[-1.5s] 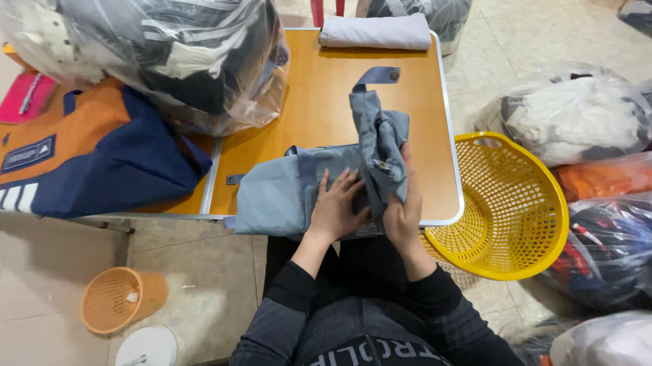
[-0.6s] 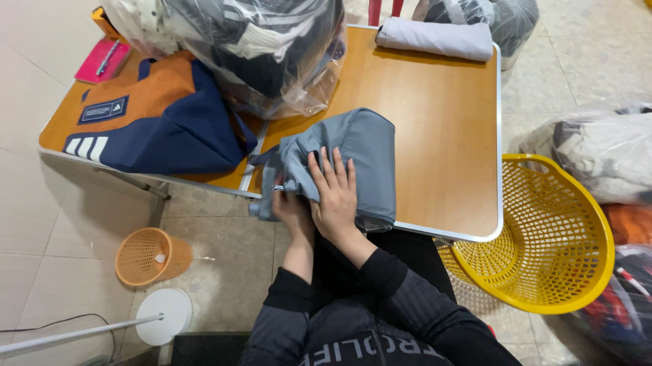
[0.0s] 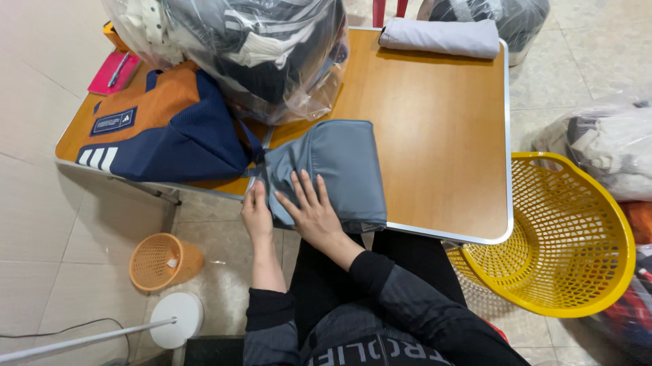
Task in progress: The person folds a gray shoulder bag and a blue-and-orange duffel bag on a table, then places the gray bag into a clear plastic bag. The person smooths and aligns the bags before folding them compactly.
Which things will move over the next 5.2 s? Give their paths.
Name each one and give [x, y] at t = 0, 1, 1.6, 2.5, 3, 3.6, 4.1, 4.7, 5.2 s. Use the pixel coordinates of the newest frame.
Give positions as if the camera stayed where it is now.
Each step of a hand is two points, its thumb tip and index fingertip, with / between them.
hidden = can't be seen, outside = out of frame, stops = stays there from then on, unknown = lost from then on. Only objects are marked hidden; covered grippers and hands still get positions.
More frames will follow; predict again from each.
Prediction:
gray shoulder bag: [324, 177] [358, 183] [360, 182] [357, 183] [358, 179] [357, 181] [357, 181] [363, 175] [377, 153]
left hand: [257, 183]/[259, 179] [304, 171]/[300, 178] [331, 161]/[326, 144] [356, 162]/[352, 144] [355, 163]/[353, 144] [355, 169]/[351, 147] [354, 168]/[350, 147] [366, 207]/[367, 169] [396, 180]/[387, 138]
right hand: [294, 218]/[277, 190] [344, 180]/[352, 146] [343, 185]/[349, 154] [358, 186]/[360, 163] [376, 188]/[388, 165] [361, 203]/[364, 178] [345, 223]/[359, 189] [377, 209]/[374, 177] [413, 179]/[432, 152]

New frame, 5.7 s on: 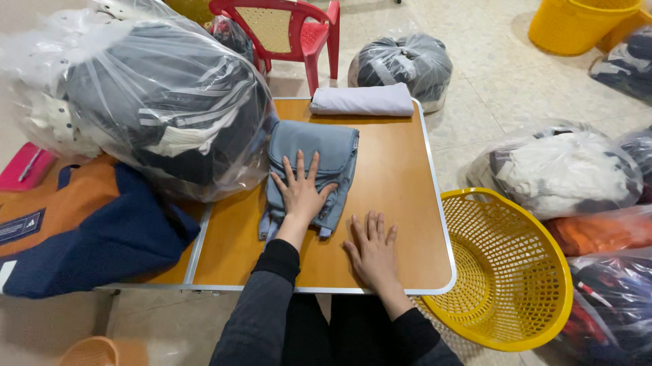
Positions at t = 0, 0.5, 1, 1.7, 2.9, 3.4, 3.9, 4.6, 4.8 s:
gray shoulder bag: [310, 175] [313, 157] [315, 158] [314, 157] [314, 152] stops
blue-and-orange duffel bag: [87, 229] [87, 229] [87, 229] [87, 229] [87, 229] [77, 261] [120, 265] [178, 266] [220, 271]
left hand: [336, 186]/[315, 153] [339, 165]/[318, 134] [339, 175]/[324, 150] [340, 189]/[327, 159] [119, 231]/[42, 217] [140, 294]/[122, 299] [186, 298]/[170, 306] [272, 303]/[263, 305] [325, 311]/[318, 311]

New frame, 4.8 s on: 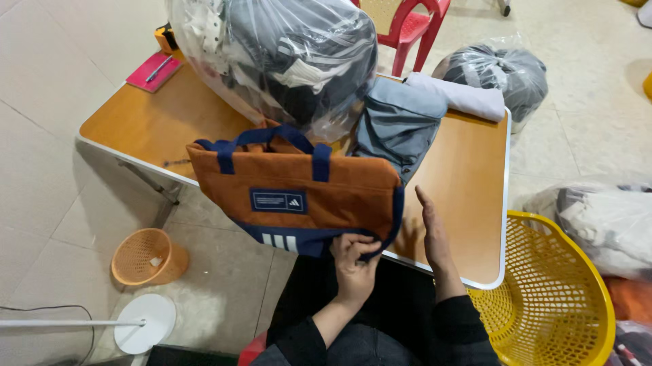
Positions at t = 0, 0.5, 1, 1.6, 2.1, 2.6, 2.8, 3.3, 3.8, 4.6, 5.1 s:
blue-and-orange duffel bag: [297, 193] [322, 196] [385, 202] [393, 211] [399, 220] [398, 223] [400, 221] [400, 221] [404, 210] [396, 195] [400, 208]
left hand: [381, 250]/[378, 245] [400, 275]/[400, 267] [343, 233]/[340, 220] [409, 298]/[404, 282] [394, 230]/[396, 196] [387, 233]/[395, 214] [386, 246]/[401, 234] [366, 228]/[364, 213] [317, 186]/[308, 178] [348, 180]/[345, 171] [340, 149]/[342, 134]
right hand: [424, 206]/[418, 188] [421, 230]/[431, 206] [486, 224]/[496, 222] [489, 232]/[507, 205] [492, 273]/[493, 233] [481, 255]/[502, 226] [482, 249]/[497, 229] [492, 245]/[505, 235] [521, 240]/[527, 229] [448, 217]/[459, 202] [494, 250]/[498, 242]

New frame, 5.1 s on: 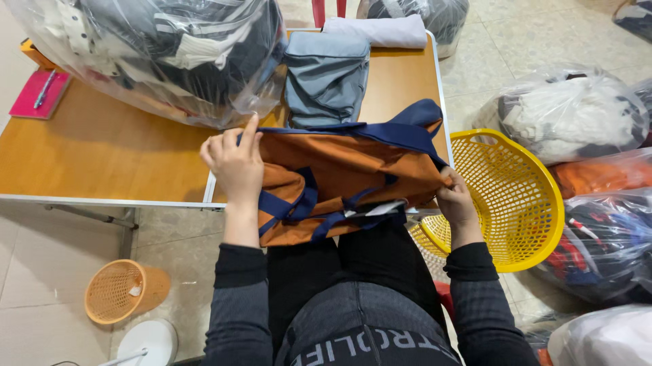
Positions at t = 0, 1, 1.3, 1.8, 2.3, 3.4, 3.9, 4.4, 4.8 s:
blue-and-orange duffel bag: [344, 175] [339, 173] [338, 172] [342, 172] [337, 173] [336, 165] [336, 166] [336, 167] [331, 172]
left hand: [259, 135]/[256, 119] [356, 206]/[348, 190] [352, 220]/[343, 219] [334, 205]/[338, 195] [334, 182]/[324, 150] [329, 165]/[314, 120] [329, 166]/[312, 122] [330, 165]/[313, 122] [368, 194]/[362, 168]
right hand: [438, 189]/[440, 179] [412, 192]/[427, 169] [410, 183]/[423, 155] [413, 185]/[421, 158] [400, 183]/[412, 161] [394, 189]/[398, 173] [391, 192]/[396, 172] [387, 188]/[394, 172] [401, 173]/[401, 164]

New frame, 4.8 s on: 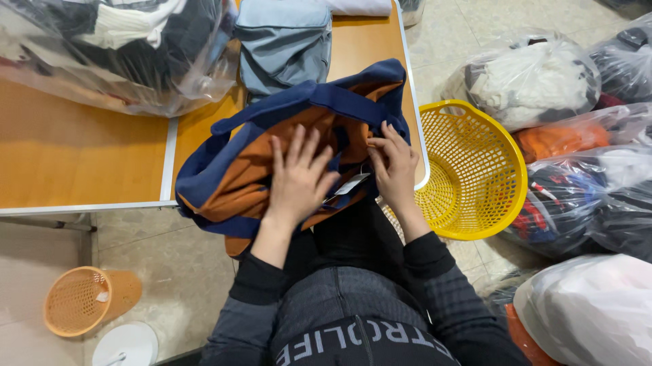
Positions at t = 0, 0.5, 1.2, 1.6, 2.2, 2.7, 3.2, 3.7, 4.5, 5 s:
blue-and-orange duffel bag: [295, 153] [300, 154] [302, 159] [304, 155] [311, 151] [309, 149] [310, 150] [314, 147] [308, 148] [306, 156]
left hand: [336, 175]/[328, 148] [339, 190]/[337, 164] [344, 186]/[345, 187] [340, 186]/[350, 180] [368, 207]/[369, 204] [356, 192]/[359, 191] [321, 183]/[311, 170] [302, 161]/[277, 135] [303, 156]/[278, 127] [308, 164]/[287, 135]
right hand: [371, 151]/[371, 141] [370, 159]/[359, 141] [382, 152]/[375, 140] [377, 168]/[376, 183] [371, 176]/[367, 169] [381, 186]/[376, 177] [395, 174]/[388, 169] [396, 178]/[388, 175] [397, 180]/[391, 176] [372, 153]/[389, 126]

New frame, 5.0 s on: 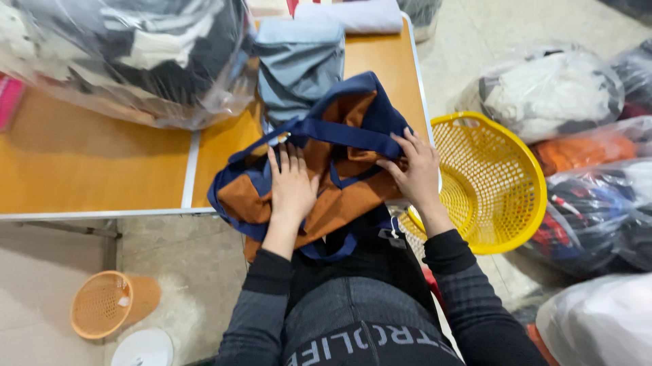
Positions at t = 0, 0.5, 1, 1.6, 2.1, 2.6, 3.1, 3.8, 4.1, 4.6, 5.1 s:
blue-and-orange duffel bag: [316, 168] [315, 167] [311, 175] [313, 175] [314, 177] [315, 178] [319, 160] [329, 146] [321, 152] [320, 148] [330, 153]
left hand: [318, 176]/[297, 148] [310, 215]/[316, 206] [305, 231]/[278, 184] [261, 218]/[265, 180] [296, 198]/[273, 152] [250, 180]/[246, 166] [345, 293]/[327, 275] [245, 185]/[240, 186] [213, 187]/[209, 191] [297, 185]/[288, 187] [263, 202]/[257, 210]
right hand: [380, 163]/[396, 137] [418, 156]/[416, 150] [426, 155]/[419, 149] [400, 163]/[411, 119] [401, 196]/[388, 175] [388, 157]/[375, 142] [341, 102]/[350, 95] [274, 119]/[290, 103] [280, 100]/[304, 97] [288, 98]/[312, 100] [291, 109]/[316, 107]

